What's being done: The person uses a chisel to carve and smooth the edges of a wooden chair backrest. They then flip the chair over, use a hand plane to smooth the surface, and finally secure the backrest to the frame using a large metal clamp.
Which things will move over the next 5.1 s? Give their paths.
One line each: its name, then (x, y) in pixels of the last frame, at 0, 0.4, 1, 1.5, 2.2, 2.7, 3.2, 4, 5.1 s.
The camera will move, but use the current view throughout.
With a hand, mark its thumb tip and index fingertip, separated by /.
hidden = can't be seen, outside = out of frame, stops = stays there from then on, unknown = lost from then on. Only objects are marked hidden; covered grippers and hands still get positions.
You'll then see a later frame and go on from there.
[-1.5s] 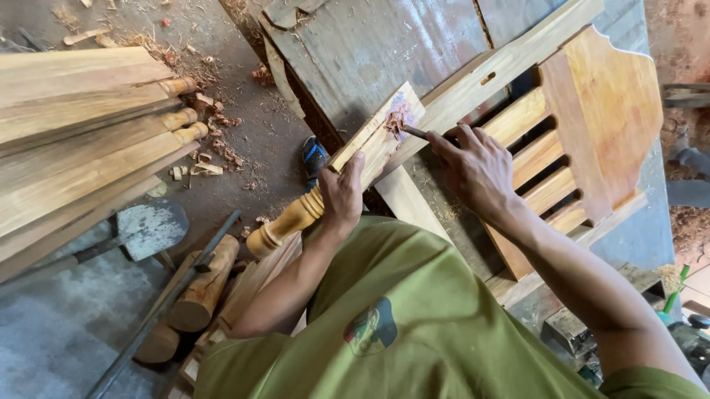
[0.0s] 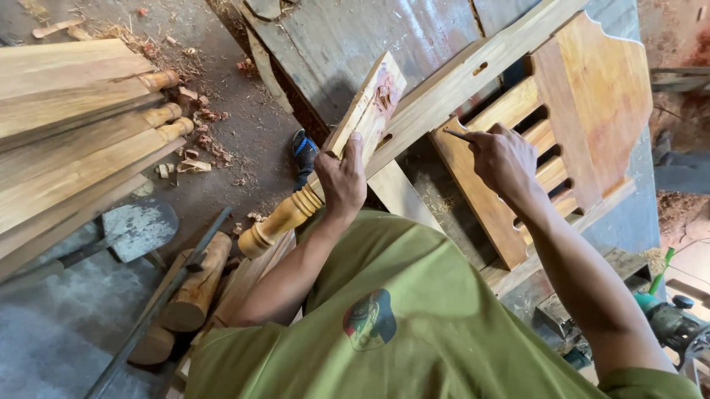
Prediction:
small wooden board with reddish putty: (366, 111) (366, 118) (367, 120) (360, 119) (360, 120) (359, 121) (353, 120) (377, 125) (362, 119)
chisel with blue handle: (468, 137) (461, 129) (454, 134) (464, 123) (468, 114) (467, 118) (482, 107) (432, 119) (469, 116)
left hand: (347, 147)/(350, 141) (346, 157)/(349, 150) (339, 158)/(344, 153) (334, 162)/(337, 155) (334, 159)/(338, 155) (340, 156)/(341, 150) (342, 143)/(343, 135) (349, 149)/(355, 167) (336, 158)/(337, 151)
right hand: (470, 145)/(466, 138) (462, 137)/(457, 137) (467, 146)/(461, 142) (479, 141)/(477, 137) (485, 135)/(481, 130) (484, 139)/(478, 131) (499, 125)/(494, 121) (437, 128)/(430, 120) (491, 129)/(491, 126)

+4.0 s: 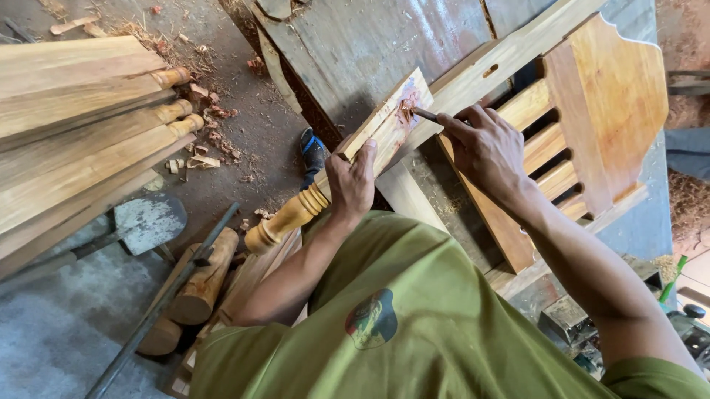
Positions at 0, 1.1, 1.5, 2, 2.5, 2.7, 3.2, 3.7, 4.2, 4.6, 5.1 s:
small wooden board with reddish putty: (386, 124) (371, 118) (365, 116) (366, 119) (356, 118) (363, 120) (359, 119) (357, 121) (358, 122) (360, 122) (423, 169)
chisel with blue handle: (442, 120) (479, 117) (473, 118) (473, 118) (486, 109) (485, 113) (483, 116) (487, 114) (469, 129) (451, 154) (482, 191)
left hand: (357, 148)/(363, 167) (344, 157)/(345, 150) (344, 155)/(347, 151) (341, 158)/(343, 153) (343, 148)/(347, 142) (337, 159)/(342, 156) (343, 143)/(350, 166) (341, 143)/(345, 175) (339, 147)/(343, 139) (345, 150)/(353, 154) (402, 170)/(403, 164)
right hand: (446, 129)/(439, 121) (502, 130)/(501, 127) (495, 132)/(491, 131) (497, 132)/(493, 126) (511, 126)/(511, 121) (504, 135)/(503, 130) (500, 140)/(499, 133) (506, 136)/(503, 128) (485, 149)/(478, 142) (455, 168)/(452, 163) (469, 194)/(482, 184)

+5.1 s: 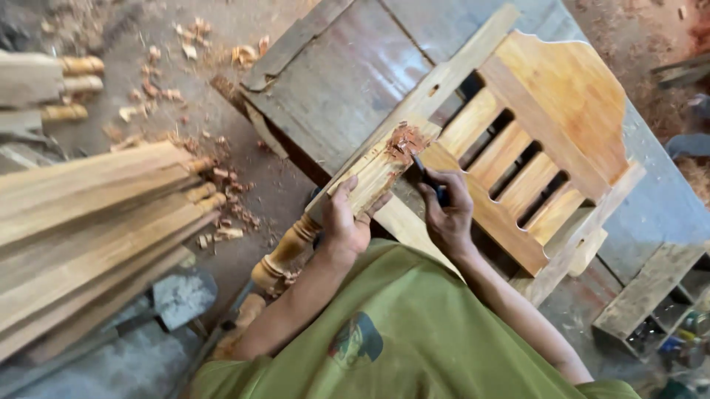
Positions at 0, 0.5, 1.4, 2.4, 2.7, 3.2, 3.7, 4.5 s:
small wooden board with reddish putty: (377, 172) (468, 189) (515, 218) (461, 194) (463, 178) (453, 150) (395, 63) (352, 66)
chisel with blue handle: (429, 178) (500, 239) (558, 263) (541, 236) (552, 207) (511, 164) (516, 99) (493, 66)
left hand: (357, 175)/(362, 173) (430, 213)/(425, 197) (484, 239)/(475, 227) (431, 224)/(402, 224) (441, 216)/(441, 213) (429, 177)/(420, 168) (381, 97)/(376, 92) (343, 91)/(341, 86)
right hand: (420, 183)/(427, 172) (500, 249)/(499, 238) (557, 272)/(559, 256) (538, 252)/(541, 241) (552, 213)/(545, 209) (512, 169)/(505, 165) (504, 98)/(500, 89) (493, 72)/(493, 76)

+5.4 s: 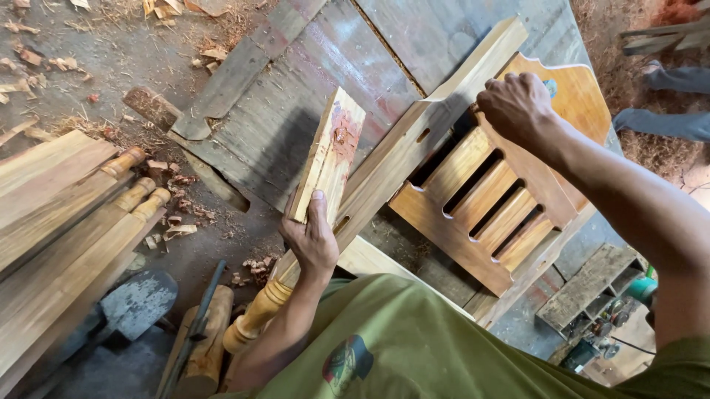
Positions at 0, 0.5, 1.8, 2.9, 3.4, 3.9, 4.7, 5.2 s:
small wooden board with reddish putty: (330, 156) (332, 154) (371, 157) (357, 151) (354, 151) (347, 153) (338, 155) (341, 156)
chisel with blue handle: (488, 105) (489, 101) (426, 140) (513, 105) (501, 100) (497, 102) (506, 86) (505, 84)
left hand: (318, 197)/(314, 185) (320, 192)/(322, 181) (356, 196)/(358, 186) (343, 190)/(328, 191) (340, 185)/(346, 190) (332, 188)/(338, 189) (320, 192)/(331, 205) (327, 193)/(335, 223)
right hand: (494, 105)/(501, 104) (502, 112)/(492, 95) (439, 154)/(425, 142) (516, 110)/(509, 104) (517, 103)/(505, 104) (515, 103)/(515, 107) (526, 75)/(526, 70) (527, 79)/(521, 74)

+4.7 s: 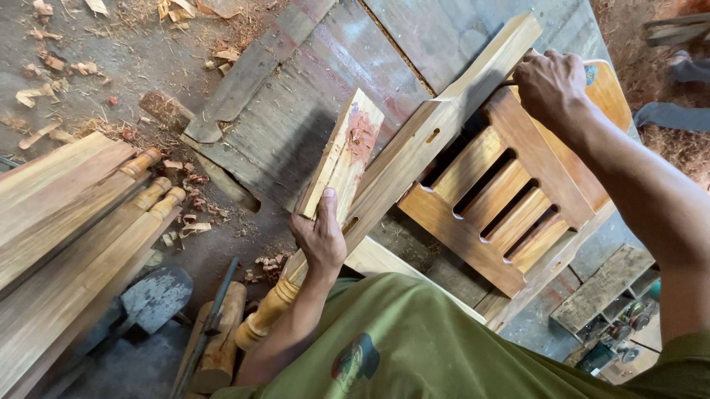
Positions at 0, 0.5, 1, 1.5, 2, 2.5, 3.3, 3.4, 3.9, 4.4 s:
chisel with blue handle: (519, 81) (518, 79) (521, 77) (520, 80) (517, 90) (511, 95) (521, 85) (519, 82) (531, 64) (520, 78)
left hand: (327, 192)/(338, 205) (333, 193)/(342, 223) (329, 191)/(337, 215) (326, 194)/(324, 227) (331, 190)/(336, 218) (333, 193)/(345, 211) (332, 192)/(341, 217) (334, 191)/(340, 218) (320, 191)/(320, 182) (323, 202)/(325, 232)
right hand: (540, 69)/(541, 64) (541, 73)/(535, 68) (532, 70)/(542, 82) (535, 72)/(540, 87) (523, 80)/(542, 66) (530, 99)/(524, 94) (538, 77)/(548, 78) (538, 76)/(543, 72) (517, 69)/(528, 82) (542, 76)/(536, 74)

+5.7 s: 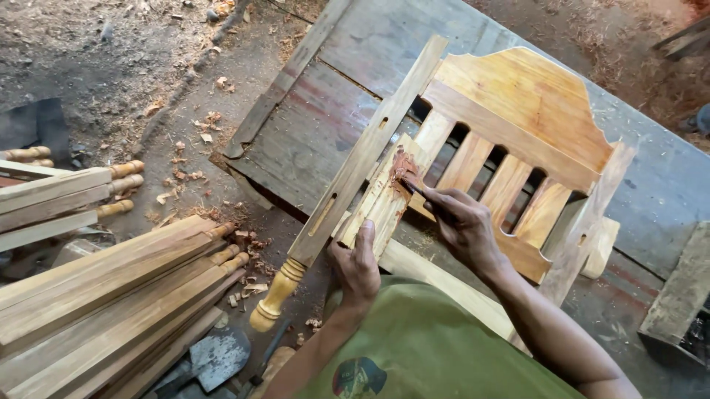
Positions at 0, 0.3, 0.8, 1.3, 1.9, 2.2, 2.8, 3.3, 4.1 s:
small wooden board with reddish putty: (384, 196) (382, 166) (336, 118) (330, 142) (317, 132) (307, 127) (310, 137) (298, 125) (307, 134)
chisel with blue handle: (426, 196) (413, 173) (427, 110) (456, 67) (449, 69) (469, 74) (471, 76) (469, 80) (471, 72)
left hand: (367, 225)/(351, 215) (371, 197)/(369, 194) (327, 144)/(329, 141) (321, 176)/(321, 173) (309, 155)/(308, 167) (300, 146)/(299, 149) (301, 158)/(297, 163) (288, 141)/(295, 143) (295, 151)/(296, 160)
right hand: (426, 204)/(419, 195) (412, 177)/(409, 169) (425, 110)/(425, 105) (454, 70)/(454, 69) (456, 64)/(460, 67) (467, 73)/(461, 71) (474, 73)/(465, 72) (465, 77)/(463, 75) (462, 77)/(464, 74)

